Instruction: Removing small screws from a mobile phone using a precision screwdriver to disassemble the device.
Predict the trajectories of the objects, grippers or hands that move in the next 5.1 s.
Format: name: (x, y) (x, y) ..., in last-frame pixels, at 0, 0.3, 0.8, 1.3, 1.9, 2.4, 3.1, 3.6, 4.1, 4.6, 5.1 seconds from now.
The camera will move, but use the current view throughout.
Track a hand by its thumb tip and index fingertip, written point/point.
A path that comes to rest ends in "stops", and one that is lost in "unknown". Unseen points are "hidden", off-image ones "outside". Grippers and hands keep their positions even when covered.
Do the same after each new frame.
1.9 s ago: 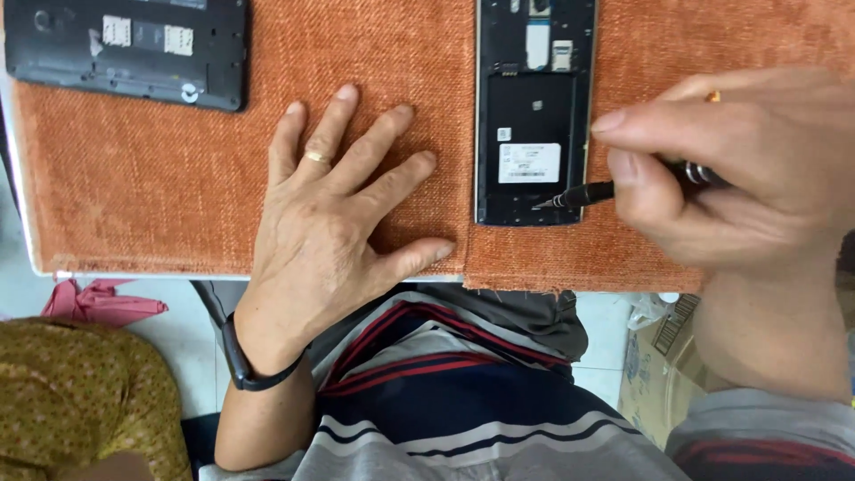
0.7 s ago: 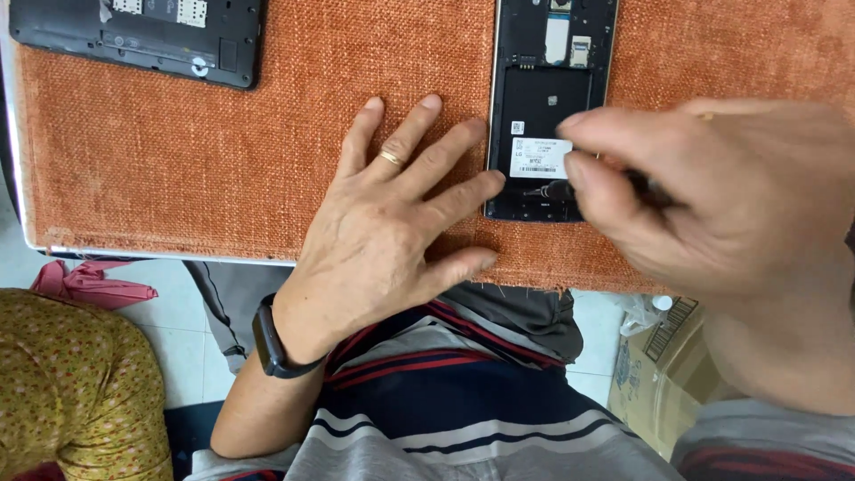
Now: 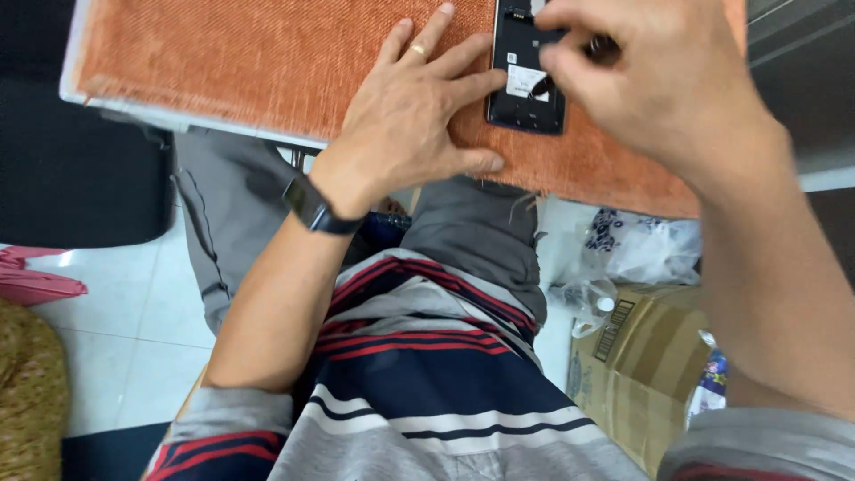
left hand: (498, 169)/(505, 75) (504, 188)/(503, 59) (499, 193)/(502, 69) (492, 190)/(501, 71) (485, 188)/(504, 82) (484, 188)/(509, 88) (485, 189)/(505, 84) (483, 190)/(490, 79) (482, 187)/(478, 77) (483, 187)/(469, 98) (478, 184)/(482, 98)
right hand: (563, 44)/(546, 17) (559, 33)/(558, 26) (564, 46)/outside (563, 51)/(531, 8) (567, 57)/(531, 4) (570, 39)/(551, 5) (564, 49)/(538, 4) (556, 45)/(542, 9) (567, 58)/outside (564, 54)/outside (577, 54)/outside

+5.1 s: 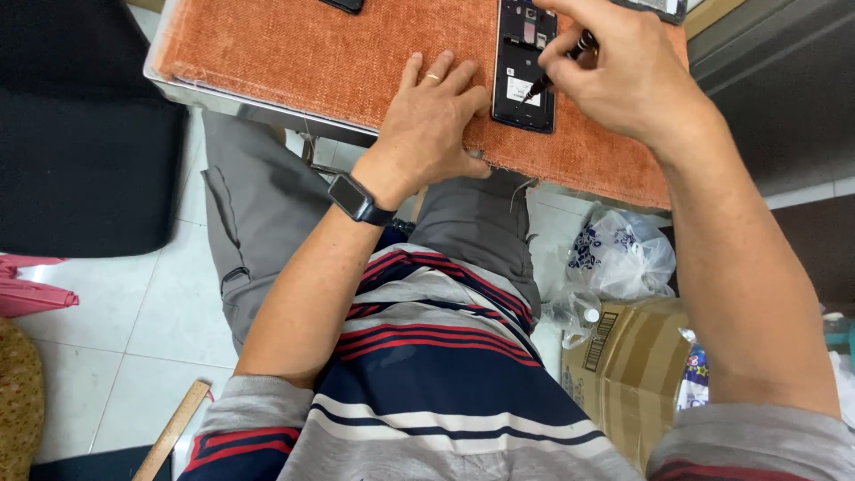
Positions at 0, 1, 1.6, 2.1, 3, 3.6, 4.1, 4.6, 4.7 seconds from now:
left hand: (484, 177)/(488, 103) (498, 184)/(508, 97) stops
right hand: (568, 58)/(533, 13) (558, 54)/(550, 26) (567, 58)/(540, 9) (561, 61)/(526, 12) (560, 52)/outside (550, 44)/(538, 3) (542, 66)/(546, 56) (549, 59)/(549, 63) (553, 65)/(531, 47)

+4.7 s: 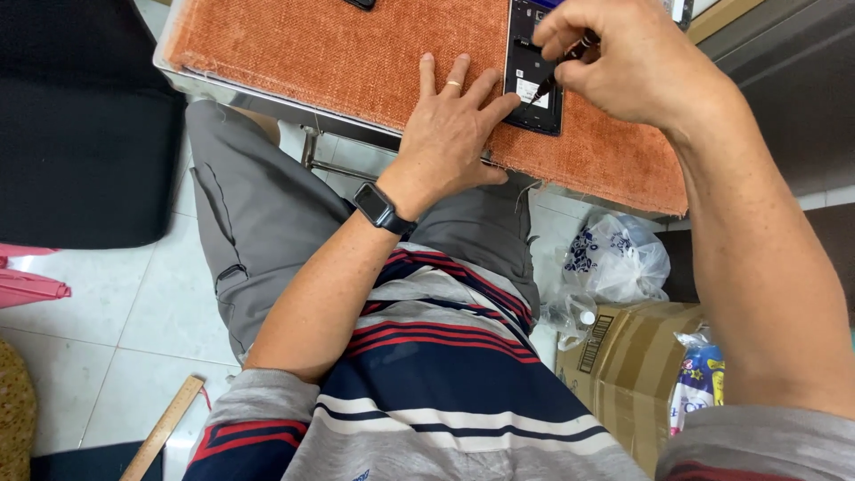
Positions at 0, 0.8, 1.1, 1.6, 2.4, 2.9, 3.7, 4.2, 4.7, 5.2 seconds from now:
right hand: (563, 69)/(541, 50) (562, 56)/(551, 17) (559, 55)/(552, 19) (567, 58)/(538, 10) (569, 56)/(549, 21) (560, 65)/(539, 12) (563, 48)/(553, 22) (574, 63)/(543, 7) (559, 44)/(551, 22) (565, 59)/(539, 10)

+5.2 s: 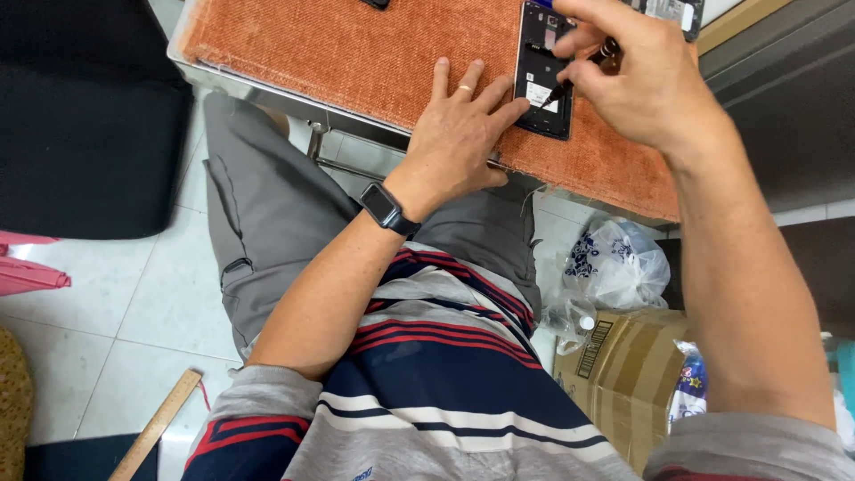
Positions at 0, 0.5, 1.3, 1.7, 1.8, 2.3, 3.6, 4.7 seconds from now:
right hand: (580, 62)/(556, 12) (571, 58)/(557, 26) (578, 50)/(569, 25) (573, 58)/(564, 26) (574, 70)/(554, 33) (572, 60)/(567, 30) (572, 57)/(567, 15) (575, 62)/(561, 2)

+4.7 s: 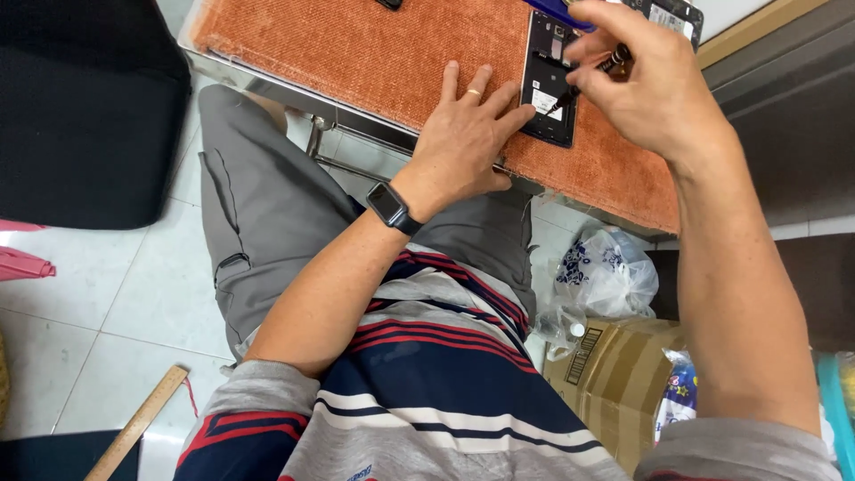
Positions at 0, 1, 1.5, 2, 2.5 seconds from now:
right hand: (581, 72)/(571, 13) (585, 67)/(577, 3) (585, 70)/(579, 44) (577, 67)/(566, 29) (590, 69)/(576, 20)

